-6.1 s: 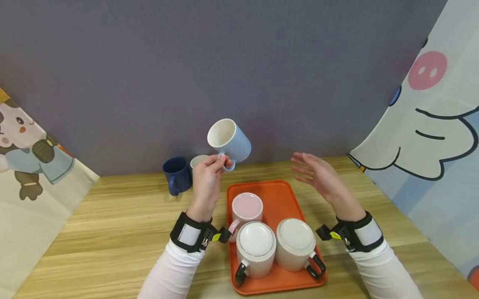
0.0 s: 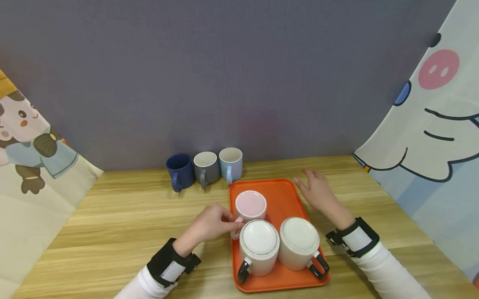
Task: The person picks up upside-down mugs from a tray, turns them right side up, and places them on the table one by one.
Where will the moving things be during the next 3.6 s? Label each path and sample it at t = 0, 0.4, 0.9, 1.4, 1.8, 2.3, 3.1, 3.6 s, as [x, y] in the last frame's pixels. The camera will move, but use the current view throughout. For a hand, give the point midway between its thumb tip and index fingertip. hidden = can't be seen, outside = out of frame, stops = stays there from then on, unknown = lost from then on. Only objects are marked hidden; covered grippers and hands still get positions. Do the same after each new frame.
pink mug: [251, 208] [251, 208] [251, 208] [250, 208] [250, 206] [250, 191] [246, 157] [245, 143]
left hand: [240, 231] [243, 229] [242, 231] [242, 230] [241, 226] [240, 206] [239, 173] [240, 160]
right hand: [303, 175] [294, 173] [289, 171] [289, 171] [288, 172] [288, 170] [283, 163] [284, 157]

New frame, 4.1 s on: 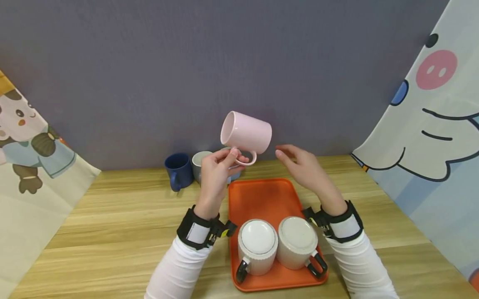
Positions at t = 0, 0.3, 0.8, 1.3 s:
pink mug: [246, 134] [247, 132] [256, 130] [260, 131]
left hand: [242, 151] [242, 149] [251, 149] [257, 149]
right hand: [279, 151] [273, 151] [264, 155] [266, 153]

